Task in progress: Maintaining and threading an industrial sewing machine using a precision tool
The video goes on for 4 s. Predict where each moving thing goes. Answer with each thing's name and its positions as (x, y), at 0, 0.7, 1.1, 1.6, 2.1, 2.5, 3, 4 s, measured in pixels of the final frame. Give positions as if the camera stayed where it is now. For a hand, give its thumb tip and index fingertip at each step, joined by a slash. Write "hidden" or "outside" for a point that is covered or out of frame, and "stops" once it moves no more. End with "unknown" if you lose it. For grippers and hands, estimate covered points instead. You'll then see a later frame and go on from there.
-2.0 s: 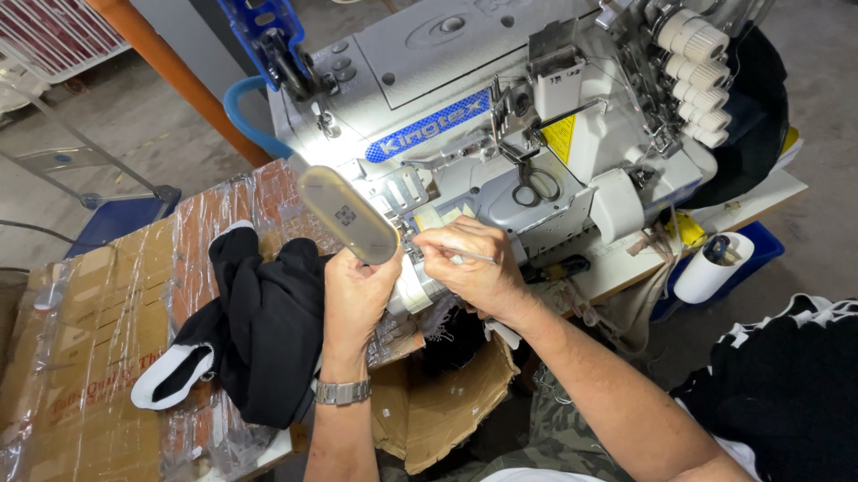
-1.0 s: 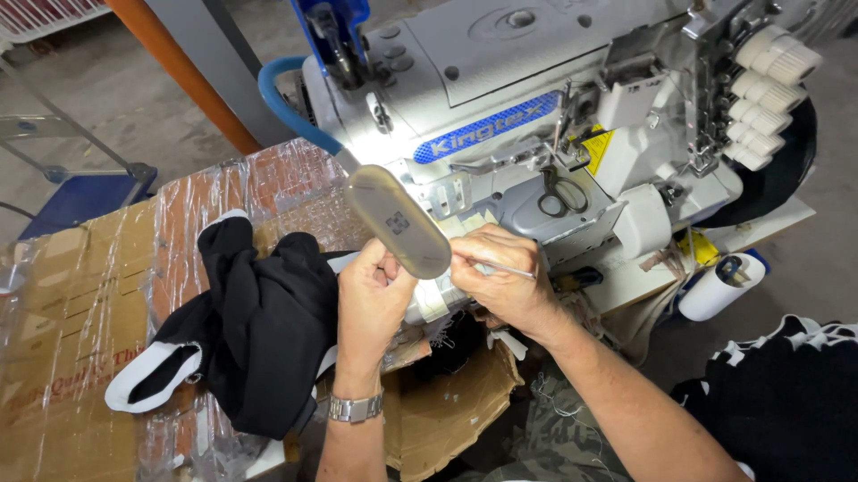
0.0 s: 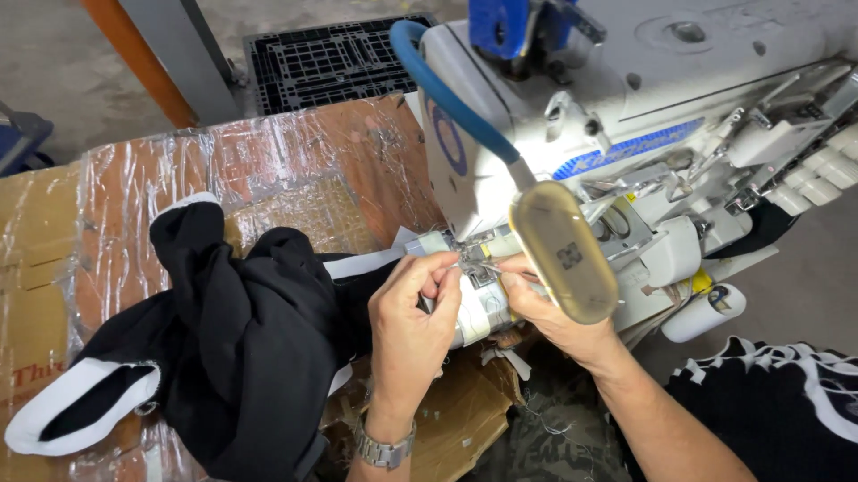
metal tweezers: (516, 273) (521, 273) (598, 292) (602, 296) (608, 335) (614, 366) hidden hidden
metal scissors: (610, 222) (610, 222) (610, 222) (610, 222) (610, 222) (610, 222) (589, 277) (534, 423)
left hand: (453, 271)/(457, 258) (452, 274)/(459, 264) (462, 281)/(467, 270) (482, 295)/(470, 303) (557, 384)/(568, 383) (574, 350)/(583, 351) (466, 327)/(471, 333) (472, 327)/(475, 337)
right hand: (509, 286)/(518, 284) (513, 279)/(504, 265) (513, 287)/(530, 279) (562, 275)/(555, 272) (603, 325)/(576, 367) (600, 370)/(591, 370) (591, 217)/(584, 229) outside/(493, 410)

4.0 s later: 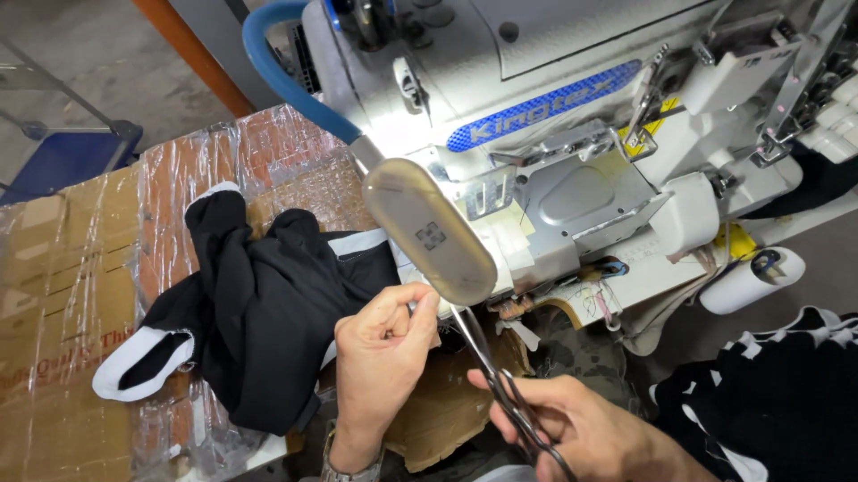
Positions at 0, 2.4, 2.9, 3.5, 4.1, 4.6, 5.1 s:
metal tweezers: hidden hidden (510, 389) (509, 398) (489, 382) (487, 384) (510, 383)
metal scissors: (505, 391) hidden (599, 177) stops
left hand: (433, 297)/(435, 307) (398, 320)/(417, 336) (428, 300)/(432, 288) (435, 303)/(438, 292) (421, 306)/(423, 292) (418, 307)/(421, 294) (393, 320)/(393, 297)

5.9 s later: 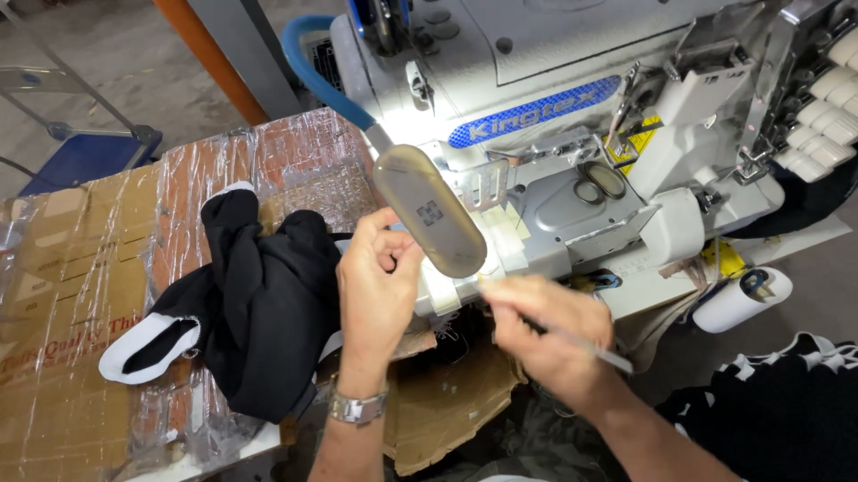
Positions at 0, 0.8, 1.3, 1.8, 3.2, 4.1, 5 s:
metal tweezers: (566, 336) (514, 255) (513, 257) (514, 259) (516, 268) stops
left hand: (415, 248)/(405, 216) (433, 256)/(438, 254) (442, 259)/(443, 231) (440, 261)/(441, 229) (445, 265)/(449, 236) (440, 263)/(445, 233) (444, 261)/(450, 241)
right hand: (495, 304)/(481, 294) (476, 258)/(465, 253) (480, 258)/(467, 249) (478, 261)/(464, 250) (483, 260)/(469, 251) (480, 258)/(469, 254) (476, 257)/(465, 252)

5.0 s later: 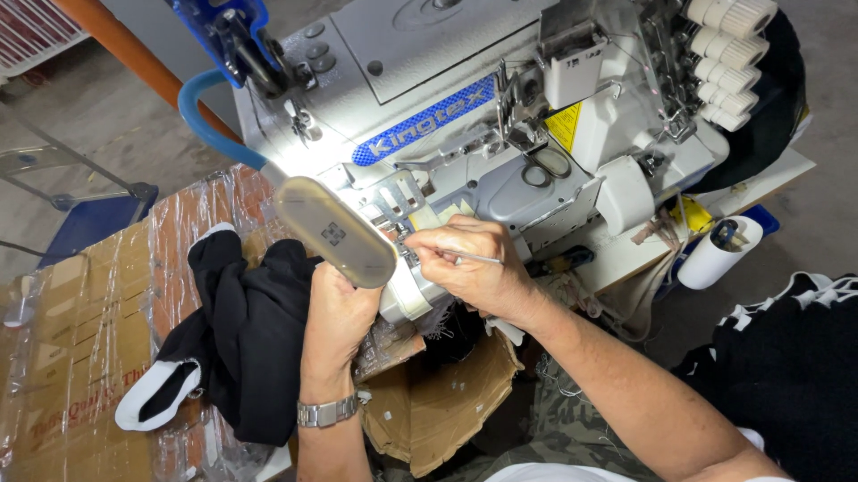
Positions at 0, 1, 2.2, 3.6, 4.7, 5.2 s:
left hand: (396, 254)/(399, 235) (383, 264)/(389, 259) (384, 265)/(389, 260) (395, 256)/(393, 230) stops

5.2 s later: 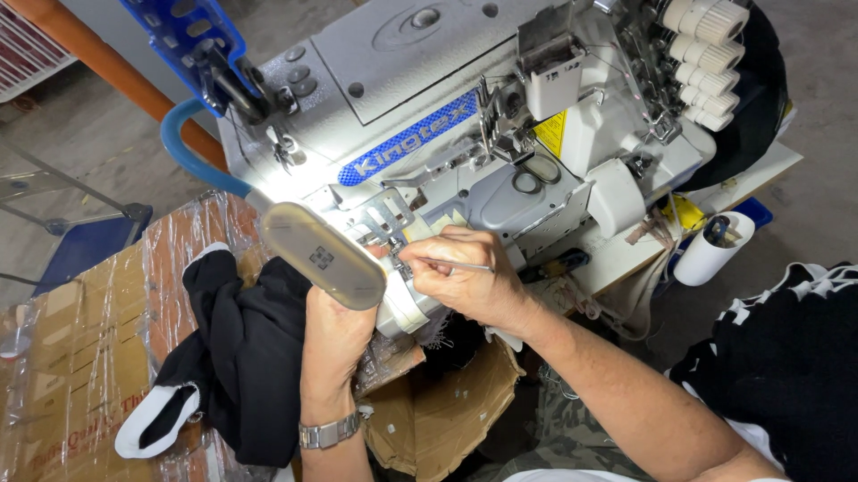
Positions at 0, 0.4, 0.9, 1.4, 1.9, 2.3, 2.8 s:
metal tweezers: (448, 262) (446, 264) (448, 266) (485, 303) (527, 343) (467, 166) hidden
left hand: (387, 272)/(386, 246) (388, 272)/(387, 245) (384, 273)/(383, 246) (397, 322)/(401, 324) (430, 322)/(446, 309) (387, 290)/(391, 292) (390, 295)/(390, 302)
right hand: (417, 257)/(407, 255) (415, 257)/(405, 256) (414, 258)/(404, 258) (467, 273)/(449, 304) (523, 338)/(502, 337) (492, 174)/(511, 182) (500, 166)/(523, 175)

